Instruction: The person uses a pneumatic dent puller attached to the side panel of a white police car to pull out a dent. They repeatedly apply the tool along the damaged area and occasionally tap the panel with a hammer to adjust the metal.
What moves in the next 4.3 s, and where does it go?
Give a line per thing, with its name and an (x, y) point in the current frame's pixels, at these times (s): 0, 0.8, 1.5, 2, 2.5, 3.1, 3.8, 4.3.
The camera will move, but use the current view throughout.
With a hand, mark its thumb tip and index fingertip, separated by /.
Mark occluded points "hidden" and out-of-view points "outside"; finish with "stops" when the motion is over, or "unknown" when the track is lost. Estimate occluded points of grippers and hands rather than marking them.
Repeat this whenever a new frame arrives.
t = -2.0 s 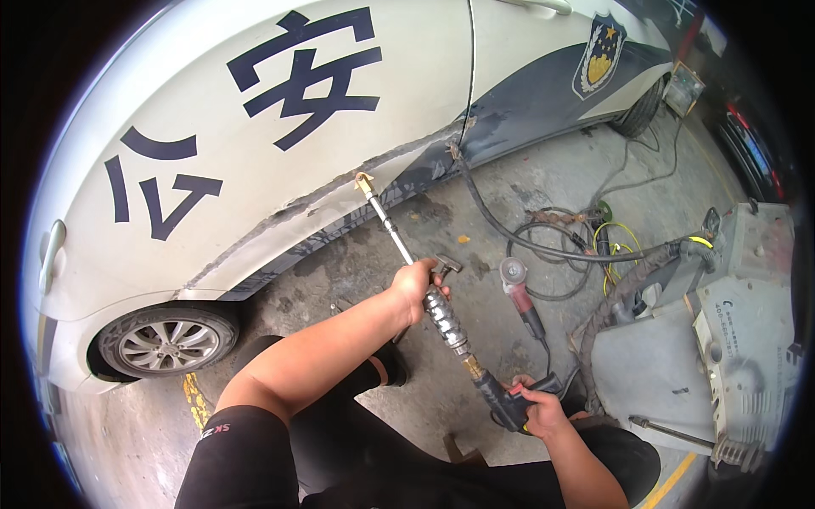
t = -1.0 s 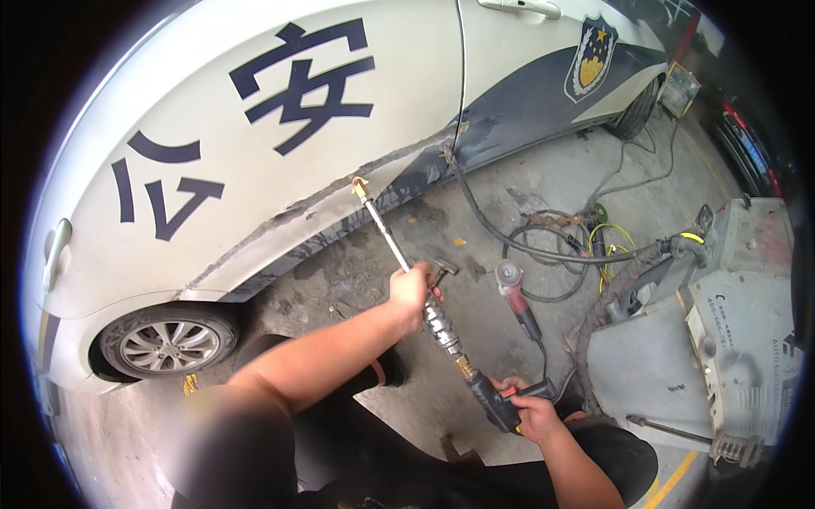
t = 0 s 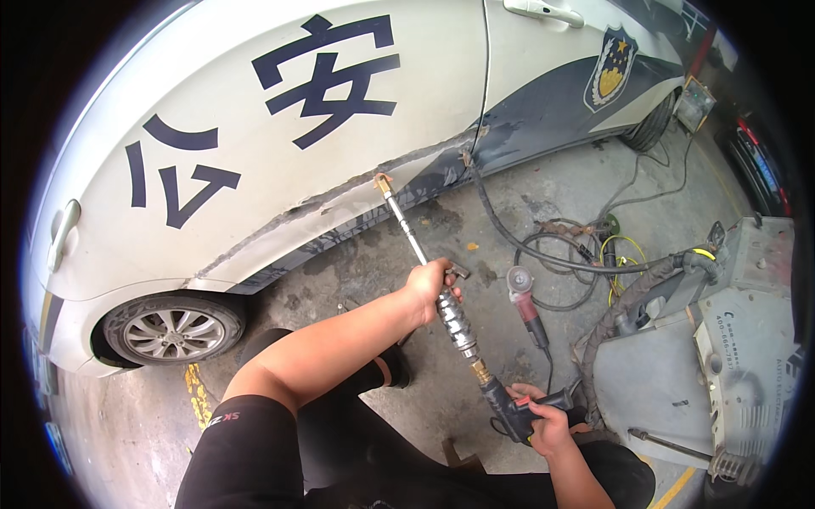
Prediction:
slide-hammer dent puller with black grip: (451, 313) (447, 312) (448, 316) (467, 319) (389, 327) (273, 366) (129, 414) (381, 355)
left hand: (448, 263)/(446, 271) (445, 264)/(443, 271) (447, 263)/(447, 276) (456, 261)/(458, 271) (275, 228)/(333, 255) (116, 370)/(187, 370) unknown
right hand: (533, 406)/(516, 387) (529, 404)/(519, 395) (524, 402)/(511, 383) (545, 396)/(523, 383) (532, 438)/(506, 401) (418, 410)/(435, 370) outside (476, 469)/(454, 471)

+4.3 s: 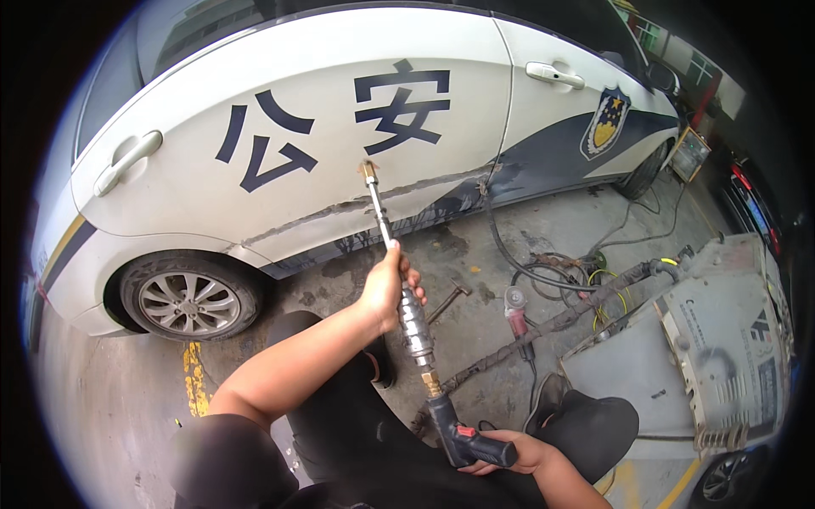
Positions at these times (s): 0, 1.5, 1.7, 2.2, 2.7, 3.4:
slide-hammer dent puller with black grip: (411, 318) (430, 320) (431, 327) (429, 319) (428, 315) (433, 323)
left hand: (393, 239)/(404, 266) (439, 273)/(433, 279) unknown
right hand: (480, 434)/(457, 442) (467, 422)/(450, 427) (466, 422)/(450, 426) (461, 424)/(448, 426) (461, 422)/(450, 426) (467, 403)/(445, 427)

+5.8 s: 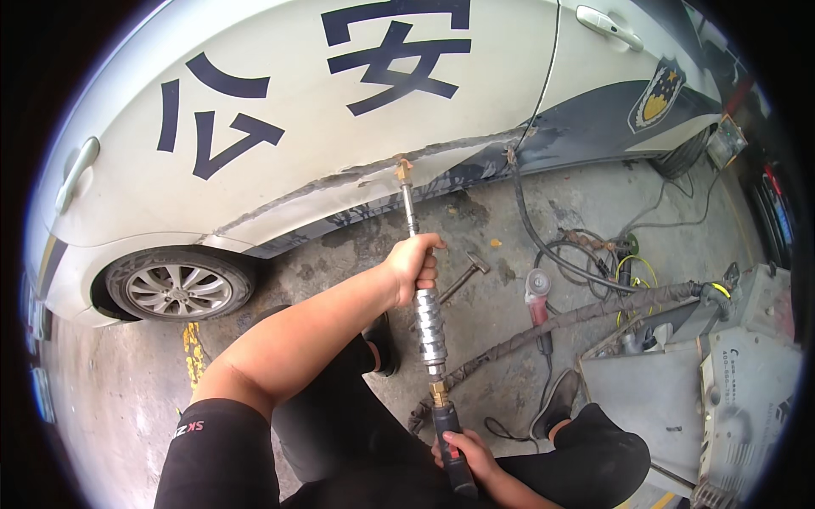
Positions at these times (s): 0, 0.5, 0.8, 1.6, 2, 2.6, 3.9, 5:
slide-hammer dent puller with black grip: (428, 324) (427, 326) (430, 323) (415, 325) stops
left hand: (444, 243)/(417, 250) (436, 243)/(409, 252) (441, 247)/(426, 250) (421, 254)/(401, 262) (414, 260)/(396, 266) (417, 257)/(399, 263) (426, 271)/(416, 270) (416, 240)/(410, 242)

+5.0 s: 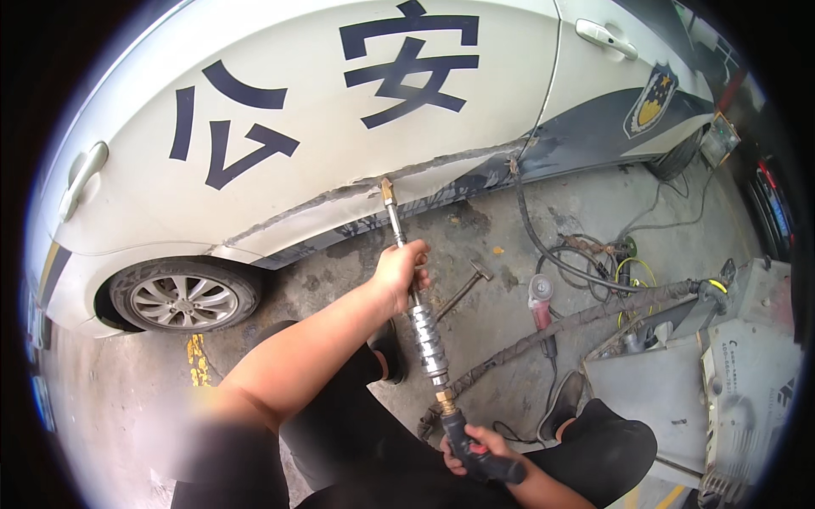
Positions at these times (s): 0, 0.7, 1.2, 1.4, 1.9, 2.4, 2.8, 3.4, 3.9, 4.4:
left hand: (426, 249)/(420, 251) (439, 259)/(422, 261) (442, 260)/(425, 266) (447, 258)/(427, 265) (435, 264)/(420, 266) (436, 261)/(424, 265) (436, 258)/(426, 263) (413, 261)/(425, 265) stops

